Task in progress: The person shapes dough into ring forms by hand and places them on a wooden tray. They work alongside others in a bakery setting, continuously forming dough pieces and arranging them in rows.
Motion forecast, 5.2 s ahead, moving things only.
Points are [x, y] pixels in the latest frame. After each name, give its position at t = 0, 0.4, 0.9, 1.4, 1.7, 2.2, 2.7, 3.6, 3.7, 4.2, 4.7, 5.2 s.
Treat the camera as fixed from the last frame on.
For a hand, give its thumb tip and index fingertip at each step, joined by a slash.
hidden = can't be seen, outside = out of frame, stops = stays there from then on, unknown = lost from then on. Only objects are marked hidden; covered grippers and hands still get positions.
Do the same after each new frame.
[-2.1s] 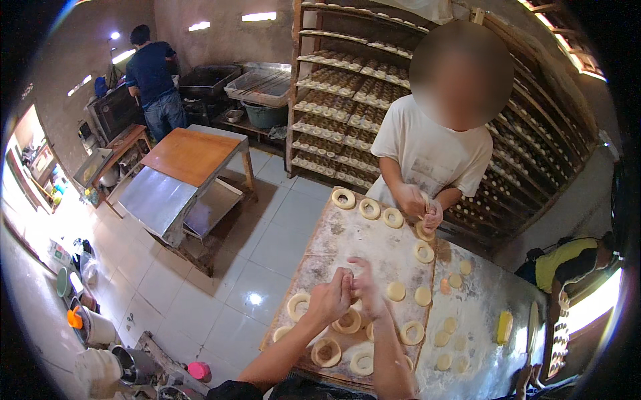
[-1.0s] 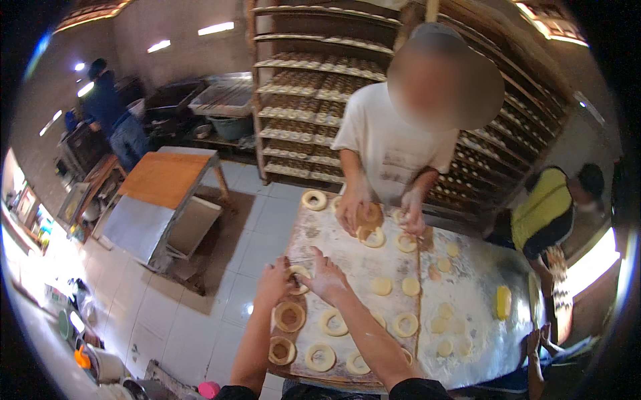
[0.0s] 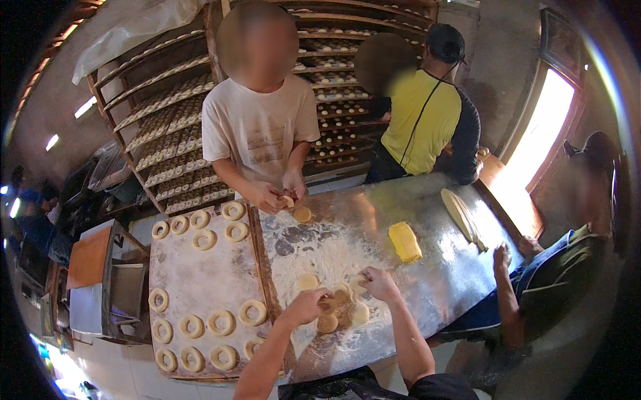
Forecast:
dough ring: [359, 283] [357, 287] [325, 294] [264, 316] [213, 314] [178, 294] [187, 294] [186, 299] stops
dough ring: hidden hidden hidden hidden hidden hidden hidden hidden [295, 301] [308, 304] [307, 300] [279, 321]
left hand: [322, 305]/[327, 293] [344, 302]/[336, 290] [322, 301]/[314, 287] [252, 310]/[247, 302] [209, 305]/[211, 303] [184, 293]/[186, 290] [177, 281]/[182, 282] [189, 301]/[169, 278] [201, 301]/[183, 279] [303, 310]/[297, 310] [300, 306]/[291, 289] [271, 309]/[269, 300]
right hand: [356, 286]/[358, 272] [362, 290]/[364, 282] [322, 293]/[325, 264] [274, 292]/[253, 289] [216, 297]/[212, 290] [187, 292]/[182, 285] [182, 272]/[184, 271] [241, 303]/[245, 281] [293, 302]/[300, 291] [311, 310]/[318, 301] [308, 299]/[310, 268] [286, 301]/[274, 289]

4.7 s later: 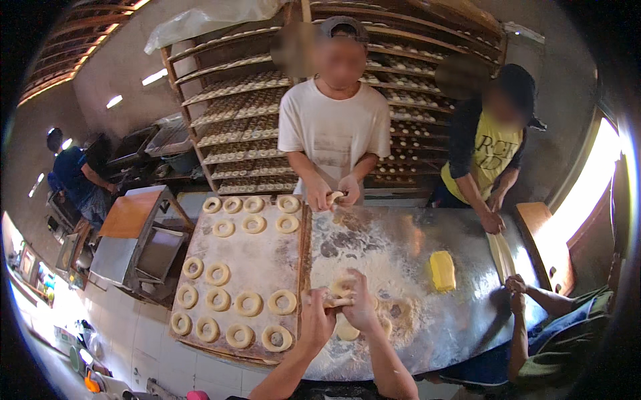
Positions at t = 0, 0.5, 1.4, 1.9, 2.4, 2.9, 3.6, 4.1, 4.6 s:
dough ring: [340, 301] [311, 313] [240, 278] [254, 263] [255, 273] [249, 274] stops
dough ring: hidden hidden [338, 287] [338, 287] [338, 287] [333, 288] [330, 300] [297, 296] [275, 283]
left hand: [330, 306]/[327, 287] [302, 302]/[302, 294] [247, 271]/[250, 271] [251, 247]/[251, 247] [249, 273]/[247, 250] [306, 285]/[300, 269] [324, 296]/[317, 277] [299, 294]/[297, 288] [278, 274]/[279, 272]
right hand: [340, 301]/[350, 273] [319, 297]/[311, 284] [257, 275]/[253, 259] [268, 247]/[275, 247] [265, 277]/[281, 251] [337, 289]/[348, 283] [344, 297]/[336, 281] [318, 286]/[304, 277] [299, 268]/[290, 261]

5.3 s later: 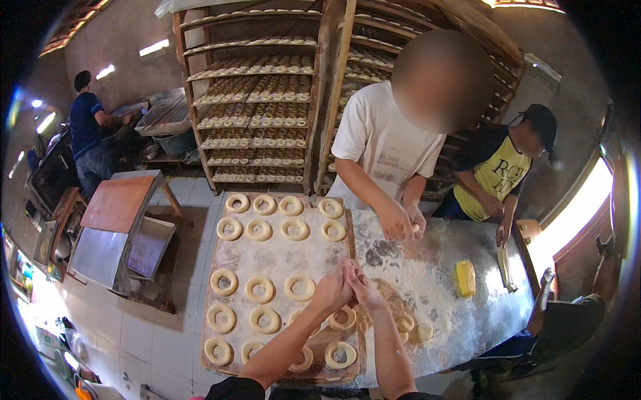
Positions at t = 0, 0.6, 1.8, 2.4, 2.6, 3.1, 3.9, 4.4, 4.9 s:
dough ring: [352, 280] [333, 285] stops
dough ring: hidden hidden [431, 313] [398, 312] [367, 310] [294, 282] [263, 259] stops
left hand: [351, 269]/[345, 264] [319, 282]/[320, 255] [420, 313]/[416, 300] [393, 309]/[388, 302] [364, 306]/[363, 301] [288, 272]/[290, 270] [253, 238]/[236, 224] [260, 262]/[241, 234] [390, 335]/[376, 333]
right hand: [356, 268]/[345, 262] [335, 285]/[350, 254] [428, 313]/[428, 296] [419, 301]/[394, 296] [378, 306]/[360, 296] [310, 272]/[293, 262] [268, 244]/[284, 228] [333, 283]/[343, 265] [388, 341]/[392, 328]

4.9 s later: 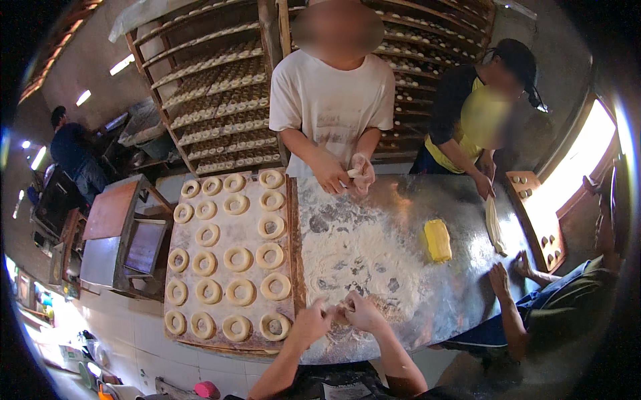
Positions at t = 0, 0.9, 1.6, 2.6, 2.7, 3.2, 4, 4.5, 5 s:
dough ring: [338, 311] [357, 305] [290, 303] [199, 249] [196, 238] [202, 240] [181, 236] stops
left hand: [334, 307]/[323, 305] [356, 311]/[347, 293] [280, 302]/[280, 297] [183, 240]/[187, 241] [177, 231]/[182, 232] [191, 236]/[182, 220] [158, 323]/[154, 317] [212, 366]/[206, 360] [224, 371]/[220, 365]
right hand: [344, 314]/[349, 300] [379, 303]/[365, 287] [309, 286]/[299, 267] [190, 229]/[193, 225] [192, 220]/[195, 220] [198, 232]/[206, 205] [320, 285]/[326, 265] [345, 357]/[345, 348] [356, 361]/[356, 351]

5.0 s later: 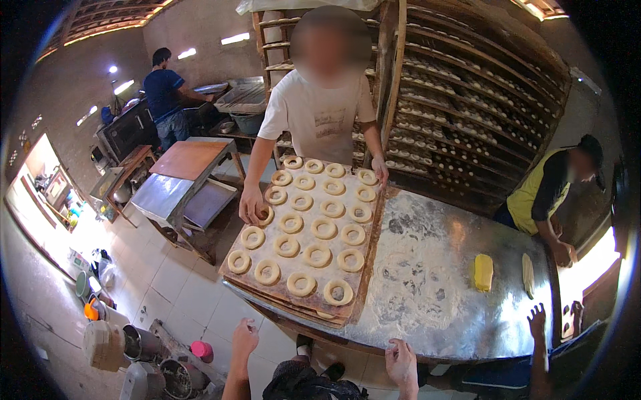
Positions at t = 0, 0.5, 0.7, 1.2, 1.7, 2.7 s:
flat dough disc: hidden hidden hidden [333, 315] [362, 320] [412, 305]
flat dough disc: hidden hidden hidden [303, 296] [341, 310] [381, 313]
flat dough disc: hidden hidden hidden [339, 283] [339, 283] [417, 285]
flat dough disc: hidden hidden hidden [312, 270] [312, 270] [383, 283]
left hand: [253, 329]/[251, 322] [253, 321]/[255, 316] [259, 324]/[264, 322] [294, 301]/[290, 291] [337, 318]/[344, 304] [375, 286]/[377, 277]
right hand: [388, 352]/[392, 343] [374, 342]/[377, 332] [370, 336]/[373, 328] [336, 320]/[343, 309] [361, 321]/[366, 308] [411, 290]/[413, 280]

